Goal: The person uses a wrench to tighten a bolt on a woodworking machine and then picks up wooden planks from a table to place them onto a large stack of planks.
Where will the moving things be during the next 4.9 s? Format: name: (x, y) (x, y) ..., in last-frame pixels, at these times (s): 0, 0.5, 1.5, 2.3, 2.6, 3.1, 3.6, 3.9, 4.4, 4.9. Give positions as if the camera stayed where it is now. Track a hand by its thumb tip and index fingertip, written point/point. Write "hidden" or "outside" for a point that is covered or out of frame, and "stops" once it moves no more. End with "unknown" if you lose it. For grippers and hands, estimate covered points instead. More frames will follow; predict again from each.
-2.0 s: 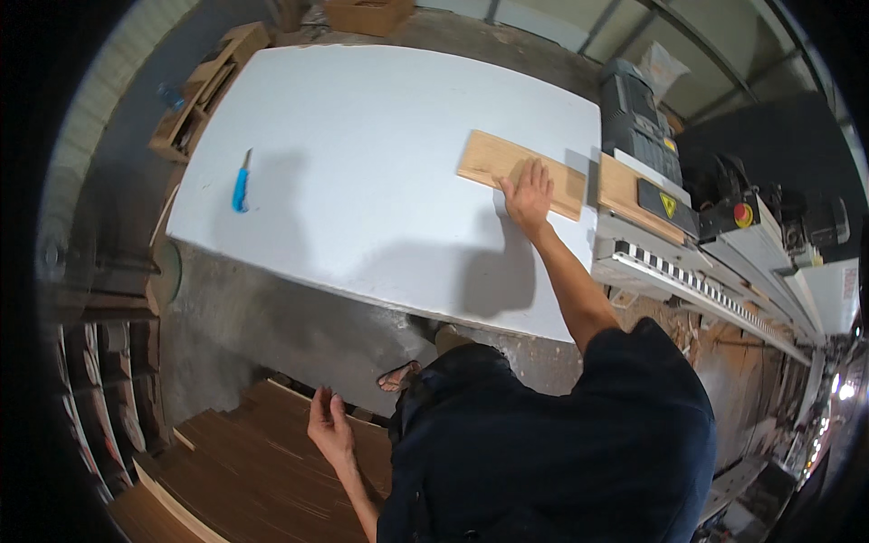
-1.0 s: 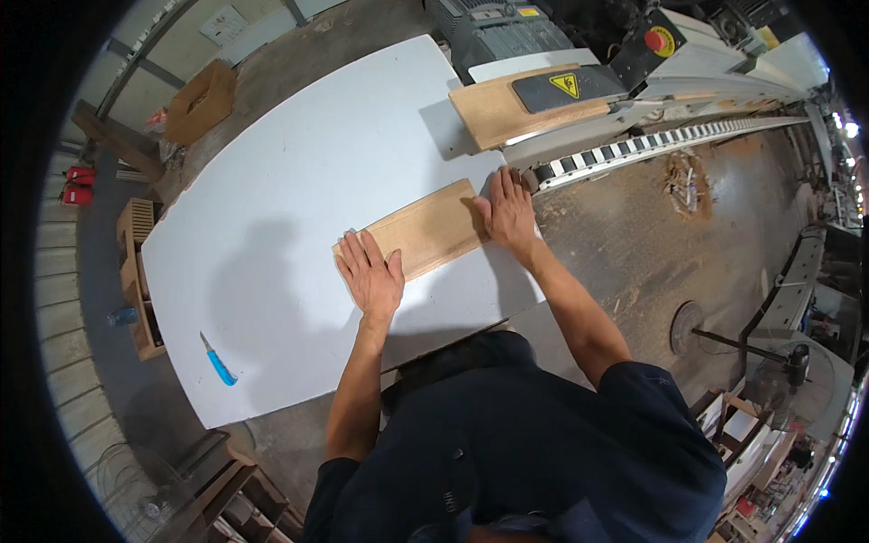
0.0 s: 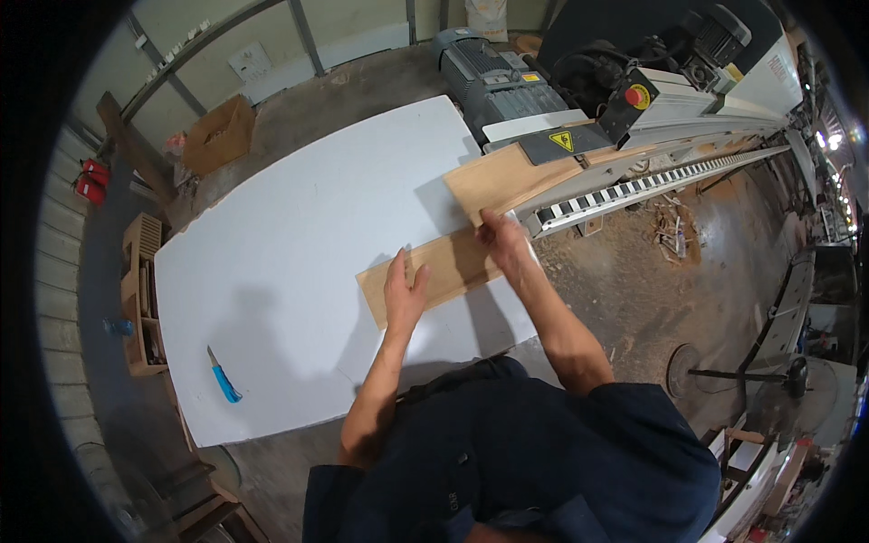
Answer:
light oak plank: (506, 176) (437, 270) (439, 285) (439, 285) hidden hidden hidden hidden hidden hidden
light oak plank: hidden (568, 156) (515, 160) (444, 241) (431, 267) (433, 264) (428, 266) (427, 269) (419, 271) (420, 269)
light oak plank: hidden hidden hidden hidden hidden hidden hidden (611, 155) (611, 155) (526, 155)
left hand: (424, 269)/(403, 250) (378, 289)/(373, 273) (414, 291)/(392, 266) (399, 286)/(399, 275) (376, 305)/(367, 293) (419, 292)/(395, 265) (410, 309)/(384, 282) (396, 328)/(373, 292) (384, 330)/(360, 292) (396, 316)/(370, 291)
right hand: (485, 210)/(483, 213) (450, 288)/(445, 299) (514, 184)/(503, 200) (473, 253)/(472, 260) (462, 285)/(458, 296) (424, 269)/(439, 230) (492, 264)/(509, 234) (494, 282)/(501, 249) (484, 285)/(493, 247) (507, 177)/(500, 187)

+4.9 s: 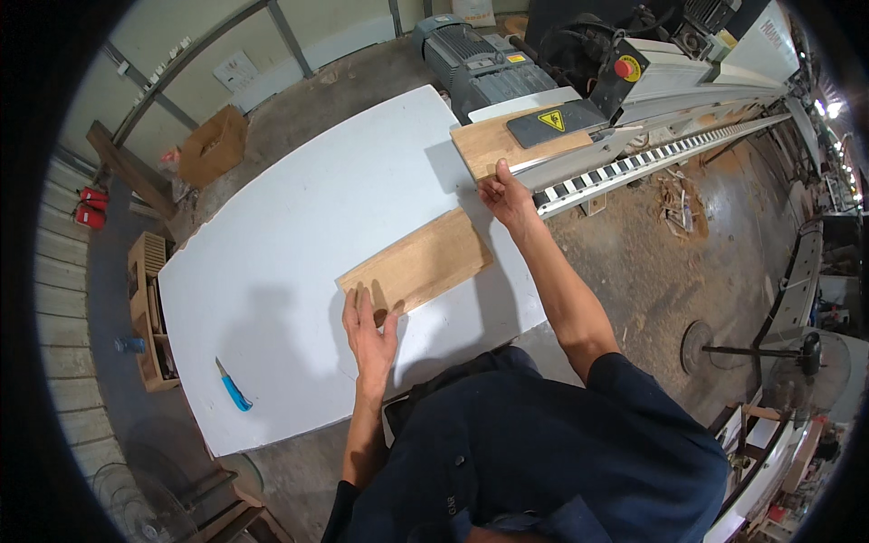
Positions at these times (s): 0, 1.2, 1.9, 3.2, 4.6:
light oak plank: (516, 140) (422, 252) (420, 257) (410, 264) (389, 284)
light oak plank: hidden hidden hidden (602, 132) (479, 200)
left hand: (394, 315)/(366, 291) (395, 285)/(376, 262) unknown
right hand: (499, 164)/(493, 174) (395, 279)/(401, 243) (469, 216)/(479, 216) (484, 243)/(486, 245) (463, 237)/(460, 235)

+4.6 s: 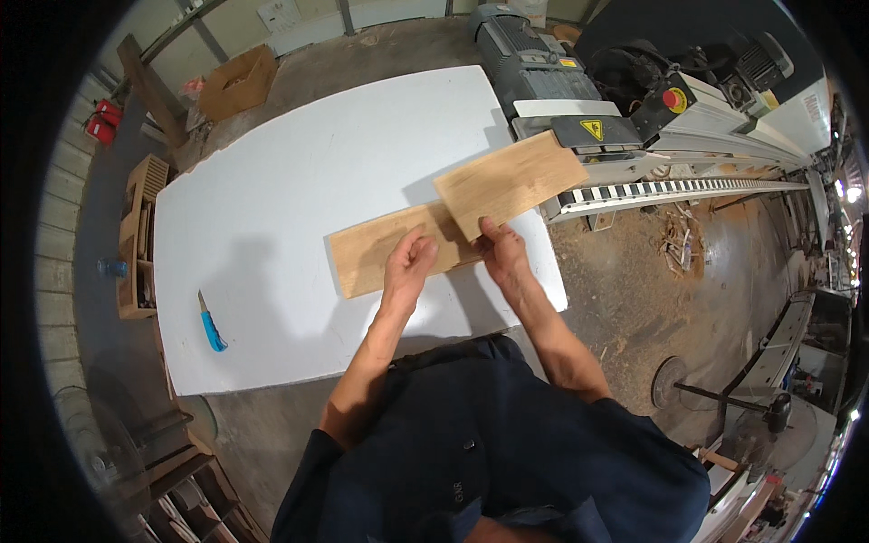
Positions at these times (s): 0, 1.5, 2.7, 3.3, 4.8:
light oak plank: (511, 183) (419, 236) (430, 232) (415, 254) (415, 254)
light oak plank: hidden hidden (628, 148) (628, 148) (414, 221)
left hand: (430, 247)/(422, 230) (362, 260)/(328, 252) (378, 252)/(349, 226) (392, 245)/(362, 219) (325, 247)/(333, 244)
right hand: (484, 217)/(480, 214) (493, 229)/(492, 223) (477, 230)/(476, 225) (547, 161)/(525, 168) (493, 185)/(485, 187)

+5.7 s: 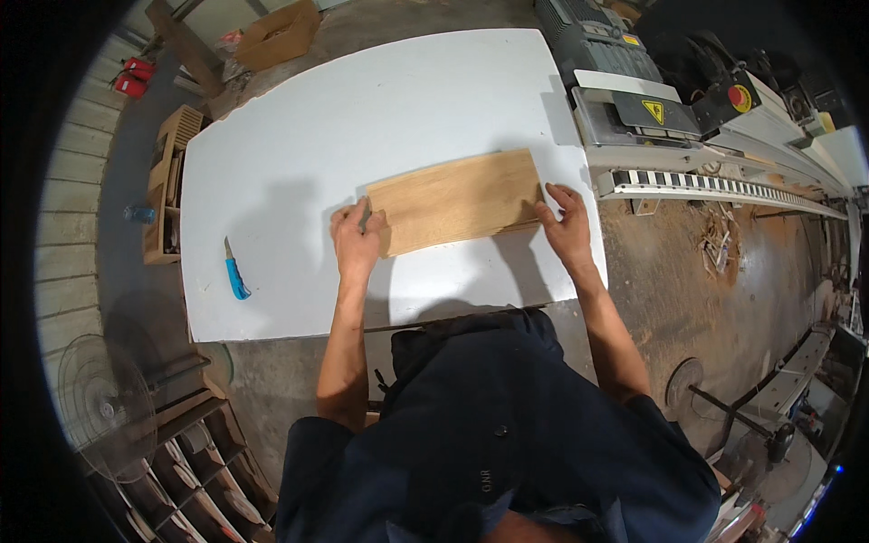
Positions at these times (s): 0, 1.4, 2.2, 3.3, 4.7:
light oak plank: hidden (683, 140) (611, 121) (491, 196) (414, 184)
left hand: (375, 215)/(365, 198) (445, 211)/(422, 179) (443, 225)/(426, 199) (399, 237)/(402, 211) (319, 192)/(327, 175)
right hand: (540, 203)/(554, 180) (543, 164)/(536, 169) (578, 138)/(573, 141) (583, 173)/(594, 139) (553, 152)/(548, 132)

